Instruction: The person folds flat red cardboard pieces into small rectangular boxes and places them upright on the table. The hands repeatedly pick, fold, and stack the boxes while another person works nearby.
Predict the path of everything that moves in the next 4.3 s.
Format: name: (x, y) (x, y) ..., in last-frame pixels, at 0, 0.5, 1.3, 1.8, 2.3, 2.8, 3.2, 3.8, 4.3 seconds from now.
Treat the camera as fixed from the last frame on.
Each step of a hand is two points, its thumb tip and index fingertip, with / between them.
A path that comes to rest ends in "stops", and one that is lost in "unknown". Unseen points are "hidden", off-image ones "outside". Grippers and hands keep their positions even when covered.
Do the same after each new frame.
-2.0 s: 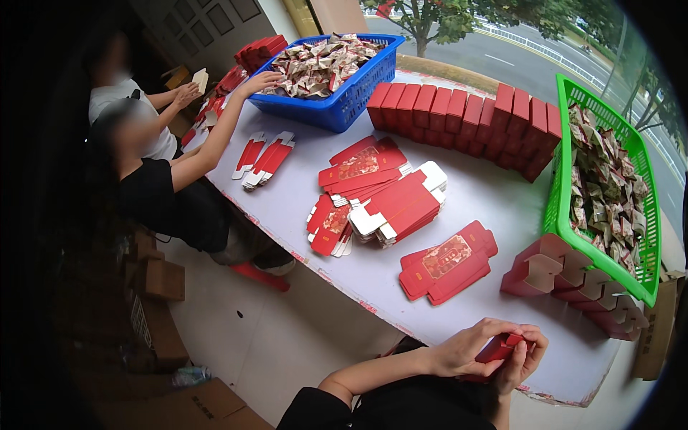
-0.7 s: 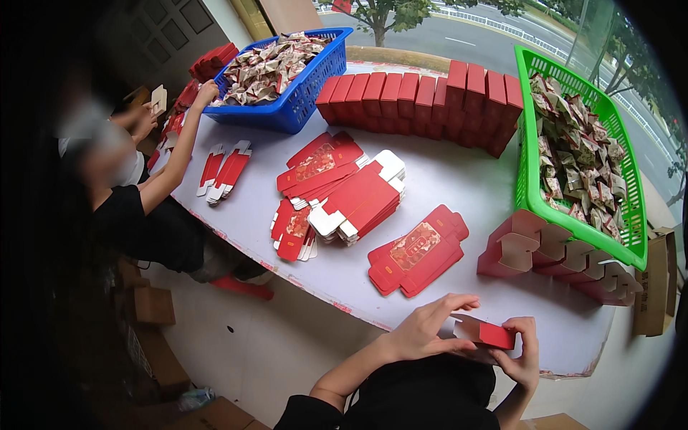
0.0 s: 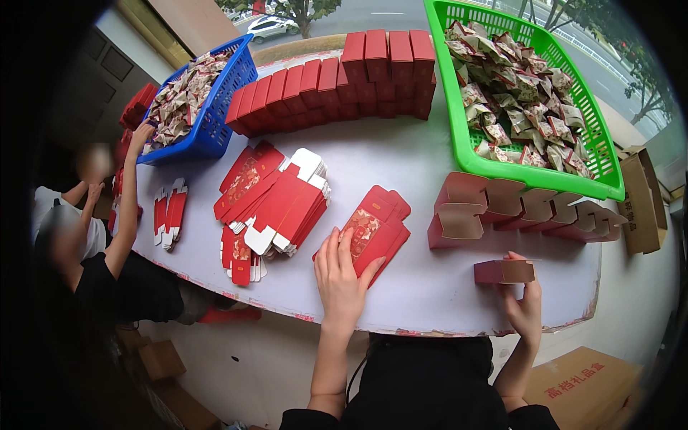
red cardboard box: (503, 272) (498, 233) stops
red cardboard box: (367, 232) (350, 242) (448, 308) (436, 319) (443, 319) (442, 319) (443, 315) (438, 319) (443, 321)
left hand: (376, 259)/(349, 230) (377, 266)/(313, 232) (441, 360)/(450, 288) (416, 336)/(452, 304) (434, 332)/(455, 307) (439, 325)/(454, 301) (441, 323)/(455, 303) (431, 323)/(453, 297) (441, 324)/(445, 290)
right hand: (501, 283)/(509, 261) (486, 261)/(503, 234) (435, 332)/(458, 303) (426, 342)/(455, 294) (430, 340)/(456, 304) (434, 335)/(458, 297) (441, 328)/(460, 298) (455, 312)/(470, 297) (449, 345)/(465, 309)

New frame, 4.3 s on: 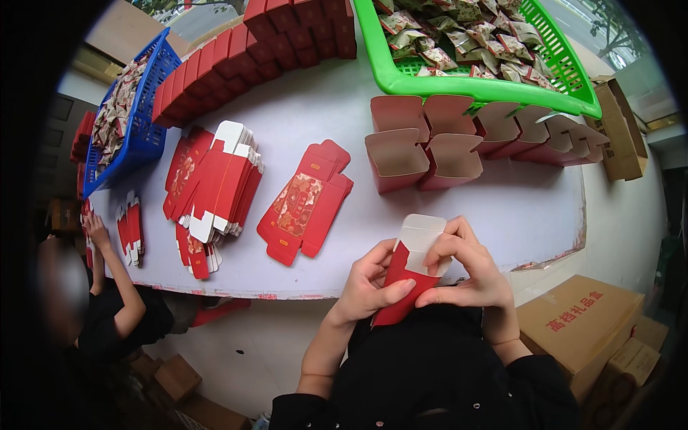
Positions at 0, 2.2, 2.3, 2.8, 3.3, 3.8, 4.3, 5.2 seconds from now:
red cardboard box: (409, 274) (415, 284) (414, 284) (412, 288) (463, 255) (494, 192) (501, 171) (499, 169)
red cardboard box: (302, 205) (302, 205) (302, 205) (302, 205) (302, 205) (309, 199) (302, 199) (382, 253)
left hand: (409, 277)/(408, 238) (428, 277)/(417, 252) (427, 276)/(418, 253) (421, 273)/(414, 262) (369, 253)/(365, 239) (326, 221)/(276, 205) (311, 222)/(266, 206) (399, 323)/(389, 220)
right hand: (421, 301)/(431, 257) (445, 253)/(443, 238) (445, 254)/(443, 240) (426, 273)/(434, 253) (485, 261)/(490, 207) (500, 221)/(506, 193) (493, 199)/(498, 181) (477, 229)/(496, 222)

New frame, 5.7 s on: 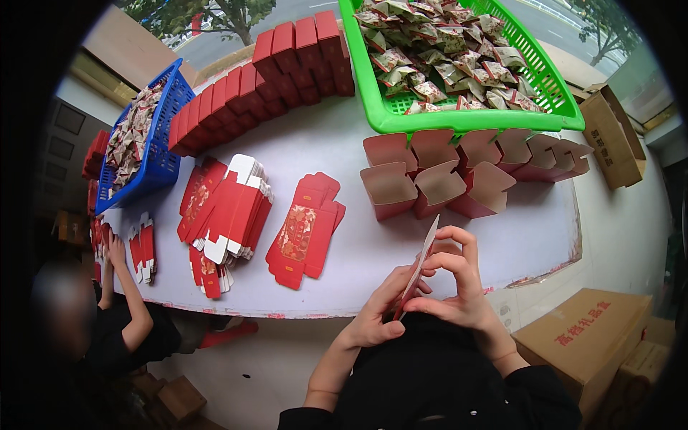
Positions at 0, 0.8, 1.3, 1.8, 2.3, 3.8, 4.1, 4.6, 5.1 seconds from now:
red cardboard box: (417, 271) (426, 283) (413, 298) (400, 292) (408, 270) (415, 288) stops
left hand: (399, 328)/(425, 262) (392, 321)/(428, 277) (399, 309)/(422, 293) (391, 284)/(402, 278) (402, 302)/(369, 253) (413, 294)/(398, 272) (416, 299)/(402, 281) (411, 299)/(399, 281) unknown
right hand: (405, 304)/(421, 262) (418, 292)/(430, 280) (414, 302)/(427, 281) (413, 315)/(427, 277) (404, 296)/(426, 235) (417, 286)/(423, 265) (419, 296)/(419, 280) outside/(513, 412) unknown

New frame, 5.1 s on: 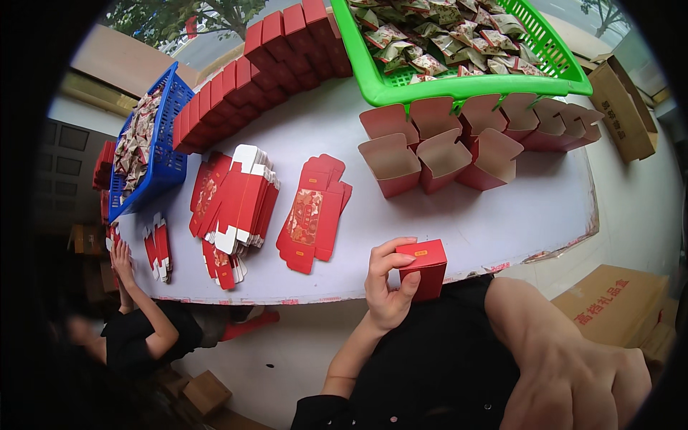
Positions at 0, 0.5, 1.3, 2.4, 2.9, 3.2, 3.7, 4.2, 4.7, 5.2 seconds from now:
red cardboard box: (424, 268) (426, 269) (525, 224) (532, 155) stops
red cardboard box: (311, 215) (311, 215) (313, 210) (323, 236) (394, 314) (402, 327) (446, 331) (448, 330) (444, 333) (451, 242)

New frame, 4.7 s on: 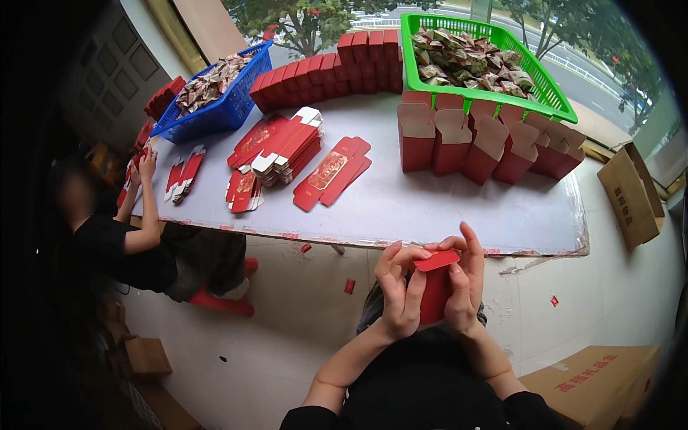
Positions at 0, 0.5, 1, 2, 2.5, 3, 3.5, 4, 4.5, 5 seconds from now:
red cardboard box: (432, 284) (445, 160) (438, 137) (440, 135) (548, 183) (562, 184) (547, 159) (537, 153) stops
left hand: (420, 270)/(403, 239) (438, 190)/(437, 166) (437, 200)/(435, 174) (440, 218)/(433, 187) (439, 212)/(434, 187) (440, 209)/(441, 192) (448, 218)/(459, 205) (461, 220)/(473, 200) (418, 195)/(423, 184) (350, 182)/(314, 163)
right hand: (456, 265)/(444, 236) (463, 174)/(460, 158) (451, 185)/(451, 172) (440, 204)/(451, 185) (560, 219)/(575, 200) (558, 218)/(558, 202) (542, 198)/(545, 180) (528, 199)/(534, 180) (528, 217)/(537, 195) (537, 211)/(539, 198)

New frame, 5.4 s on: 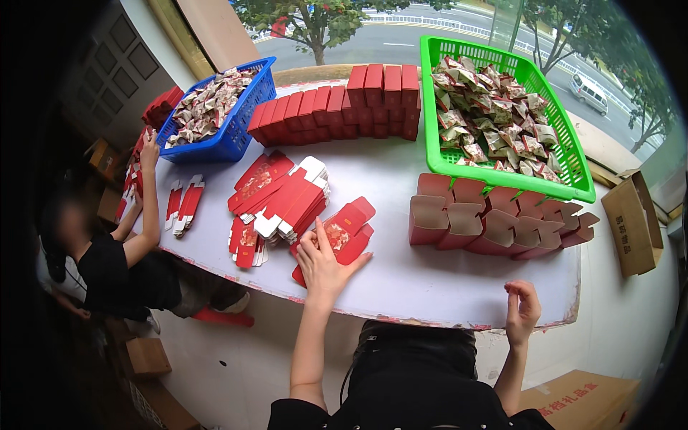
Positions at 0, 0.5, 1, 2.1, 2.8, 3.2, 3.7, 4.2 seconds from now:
red cardboard box: (338, 236) (416, 288) (420, 306) (435, 298) (436, 313) stops
left hand: (364, 254)/(317, 219) (402, 326)/(412, 268) (413, 305)/(437, 291) (430, 290)/(424, 270) (432, 295)/(423, 265) (431, 298)/(428, 268) (439, 304)/(435, 273) (442, 305)/(440, 280)
right hand: (511, 291)/(510, 286) (433, 320)/(436, 299) (425, 313)/(434, 290) (438, 309)/(455, 271) (448, 295)/(446, 282) (451, 295)/(446, 284) (452, 288)/(448, 281) (454, 288)/(450, 284)

